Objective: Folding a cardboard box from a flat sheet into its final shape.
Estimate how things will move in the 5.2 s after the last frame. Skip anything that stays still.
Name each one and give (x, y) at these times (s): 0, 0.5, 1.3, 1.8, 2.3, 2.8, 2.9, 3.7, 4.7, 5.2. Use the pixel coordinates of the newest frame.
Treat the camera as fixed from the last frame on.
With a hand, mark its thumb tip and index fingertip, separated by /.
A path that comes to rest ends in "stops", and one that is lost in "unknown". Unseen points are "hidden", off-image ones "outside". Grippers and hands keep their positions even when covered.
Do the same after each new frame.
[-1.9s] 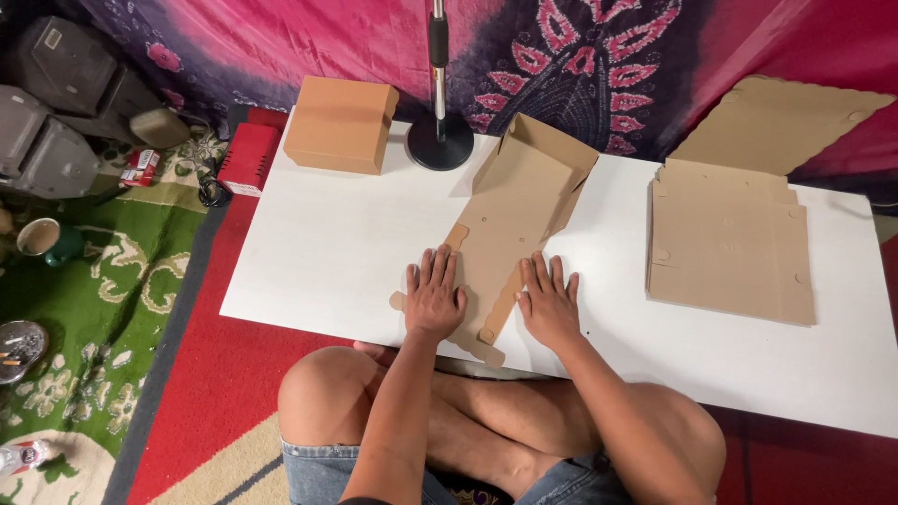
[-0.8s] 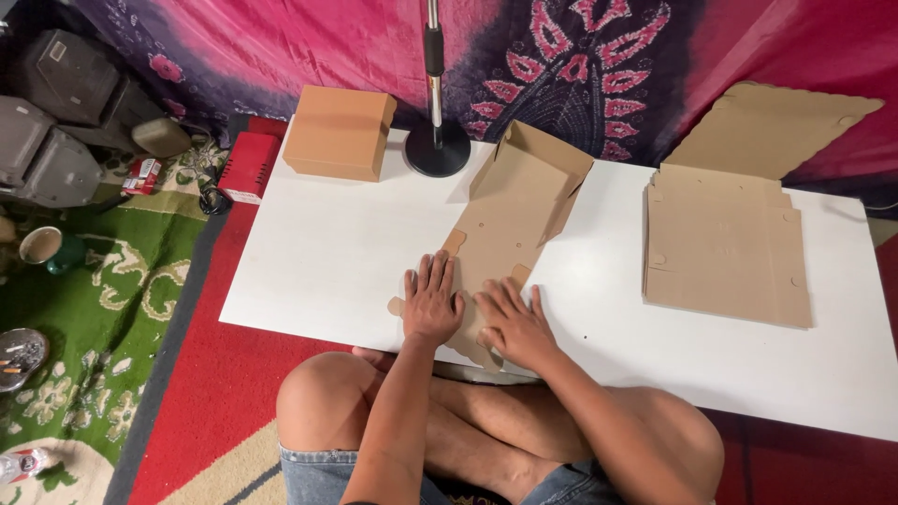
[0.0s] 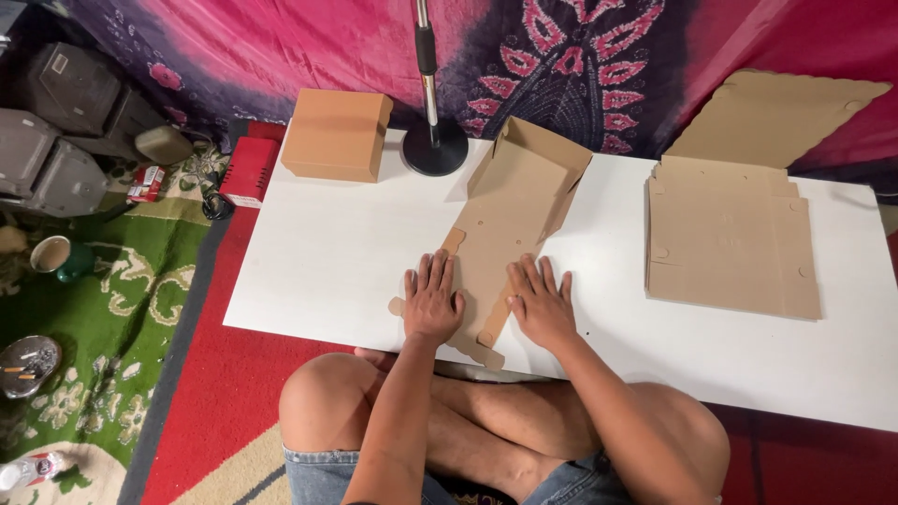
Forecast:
partly folded brown cardboard box: (500, 236) (498, 236) (500, 237) (500, 238) (501, 236) (503, 241) (501, 244) (504, 243) (475, 267) (484, 274)
left hand: (457, 295)/(450, 258) (457, 294)/(450, 258) (459, 297)/(451, 261) (459, 297)/(451, 259) (460, 296)/(452, 259) (462, 298)/(454, 262) (460, 302)/(454, 268) (444, 304)/(452, 295) (470, 344)/(474, 335) (437, 259)/(405, 250)
right hand: (513, 298)/(512, 266) (493, 327)/(486, 297) (518, 297)/(520, 266) (508, 304)/(505, 273) (484, 332)/(479, 303) (519, 302)/(521, 270) (519, 306)/(522, 275) (525, 322)/(526, 298) (546, 327)/(529, 305) (554, 330)/(538, 309)

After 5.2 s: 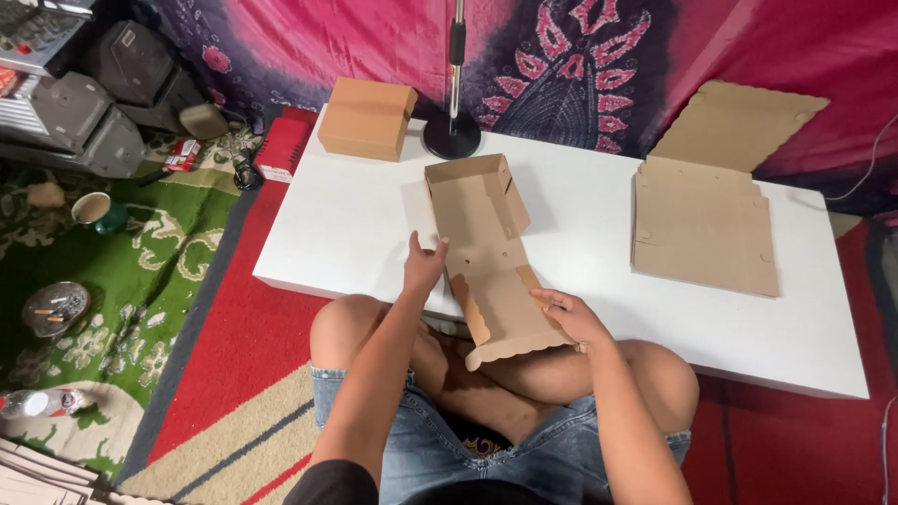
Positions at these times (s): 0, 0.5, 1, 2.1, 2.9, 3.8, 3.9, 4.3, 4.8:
partly folded brown cardboard box: (485, 257) (473, 227) (429, 196) (458, 238) (467, 242) (487, 256) (483, 275) (492, 297) (491, 288)
left hand: (444, 241)/(415, 235) (415, 224)/(410, 214) (436, 267)/(417, 242) (484, 303)/(484, 272) (477, 276)/(476, 257) (436, 295)/(437, 284) (460, 322)/(460, 317) (505, 290)/(500, 279) (503, 260)/(499, 248)
right hand: (547, 308)/(533, 290) (550, 288)/(533, 272) (518, 280)/(509, 258) (540, 281)/(538, 259) (539, 269)/(553, 250) (560, 264)/(568, 244) (543, 267)/(547, 246) (535, 274)/(533, 252) (551, 265)/(557, 245)

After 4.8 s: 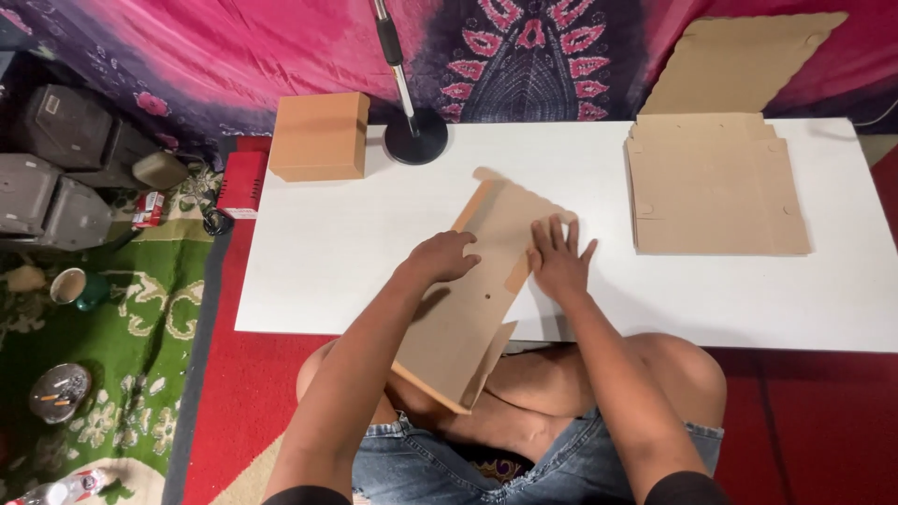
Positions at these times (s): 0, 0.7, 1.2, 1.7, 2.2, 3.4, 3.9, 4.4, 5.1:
partly folded brown cardboard box: (470, 286) (477, 256) (451, 253) (452, 252) (440, 247) (427, 235) stops
left hand: (475, 258)/(471, 242) (484, 257)/(491, 235) (465, 269)/(470, 238) (464, 268)/(471, 236) (477, 248)/(470, 224) (463, 294)/(472, 263) (480, 309)/(470, 277) (473, 300)/(467, 269) (478, 305)/(475, 272)
right hand: (531, 248)/(535, 224) (536, 245)/(552, 220) (494, 271)/(494, 242) (485, 279)/(485, 248) (490, 277)/(492, 248) (485, 291)/(482, 259) (498, 299)/(500, 267) (494, 298)/(498, 266) (497, 297)/(492, 266)

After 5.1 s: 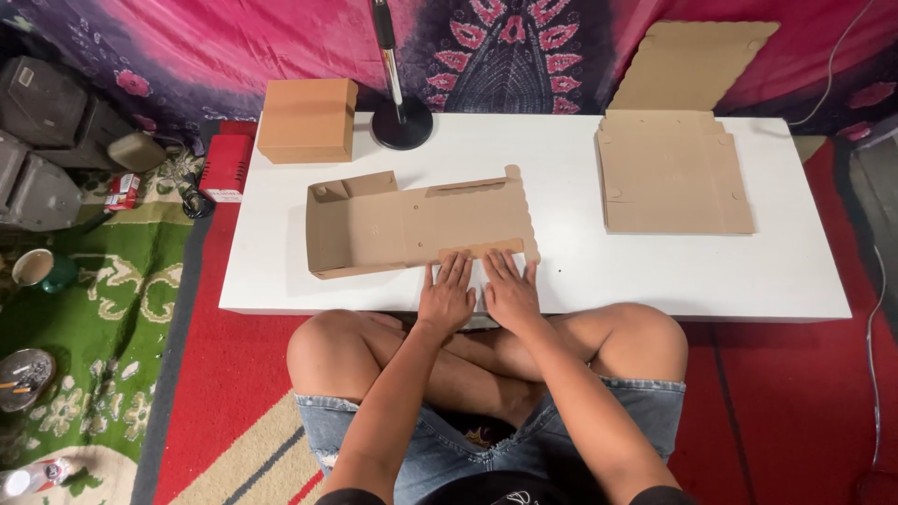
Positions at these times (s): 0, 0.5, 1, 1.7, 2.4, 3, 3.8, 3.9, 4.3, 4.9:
left hand: (471, 290)/(467, 260) (473, 291)/(468, 261) (469, 285)/(463, 256) (457, 280)/(447, 256) (471, 293)/(470, 265) (469, 288)/(467, 262) (469, 292)/(475, 267) (462, 290)/(467, 267) (464, 291)/(469, 273) (450, 287)/(450, 271)
right hand: (489, 283)/(484, 254) (486, 287)/(482, 258) (485, 278)/(482, 250) (507, 275)/(517, 248) (483, 292)/(478, 261) (485, 291)/(481, 262) (488, 298)/(481, 269) (495, 287)/(490, 261) (490, 292)/(483, 272) (502, 282)/(499, 260)

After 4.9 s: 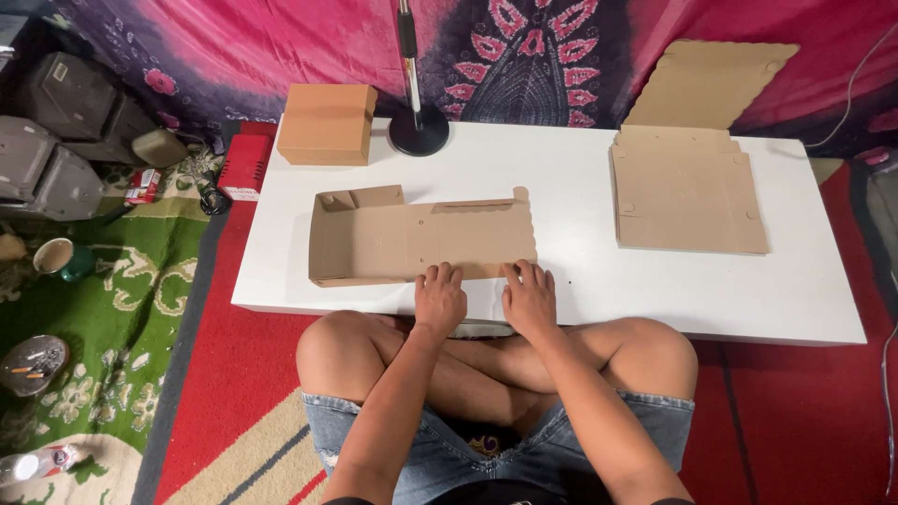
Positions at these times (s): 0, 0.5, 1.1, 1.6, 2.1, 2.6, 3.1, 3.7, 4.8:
partly folded brown cardboard box: (422, 240) (422, 240) (421, 239) (422, 240) (421, 238) (428, 239) (415, 233) (409, 227) (406, 228)
left hand: (454, 290)/(455, 274) (454, 290)/(454, 277) (461, 292)/(464, 278) (457, 291)/(458, 275) (449, 286)/(447, 270) (449, 286)/(453, 266) (435, 286)/(434, 267) (491, 296)/(494, 267) (482, 296)/(485, 274)
right hand: (507, 287)/(505, 265) (508, 288)/(506, 269) (501, 292)/(495, 274) (500, 295)/(496, 274) (500, 291)/(501, 267) (505, 283)/(506, 262) (513, 290)/(513, 265) (547, 291)/(516, 266) (531, 295)/(512, 266)

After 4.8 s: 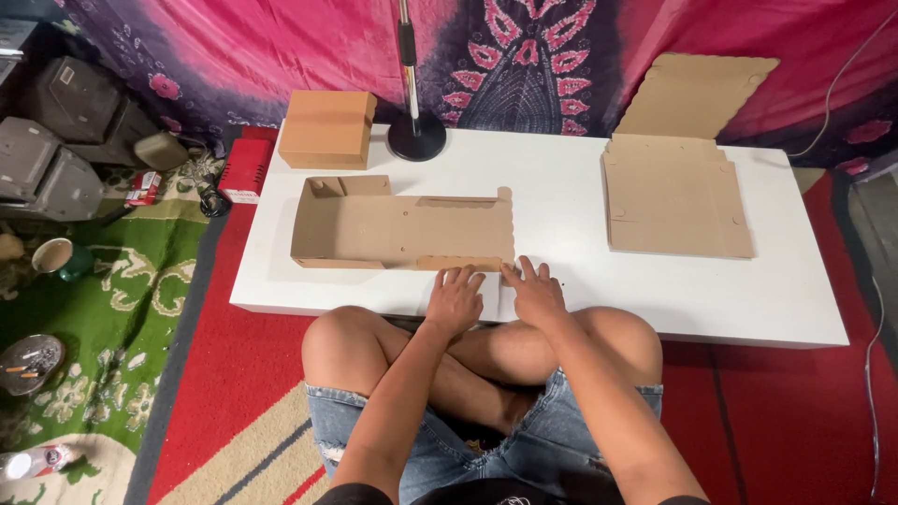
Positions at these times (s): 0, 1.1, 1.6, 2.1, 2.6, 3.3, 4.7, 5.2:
partly folded brown cardboard box: (404, 229) (414, 229) (420, 232) (431, 240) stops
left hand: (477, 297)/(480, 275) (479, 295)/(487, 273) (446, 280)/(441, 259) (452, 291)/(454, 266) stops
right hand: (525, 295)/(506, 268) (529, 291)/(516, 264) (523, 281)/(522, 253) (489, 294)/(478, 271) (484, 303)/(470, 282) (512, 288)/(508, 264) (483, 294)/(478, 274) (486, 293)/(483, 273)

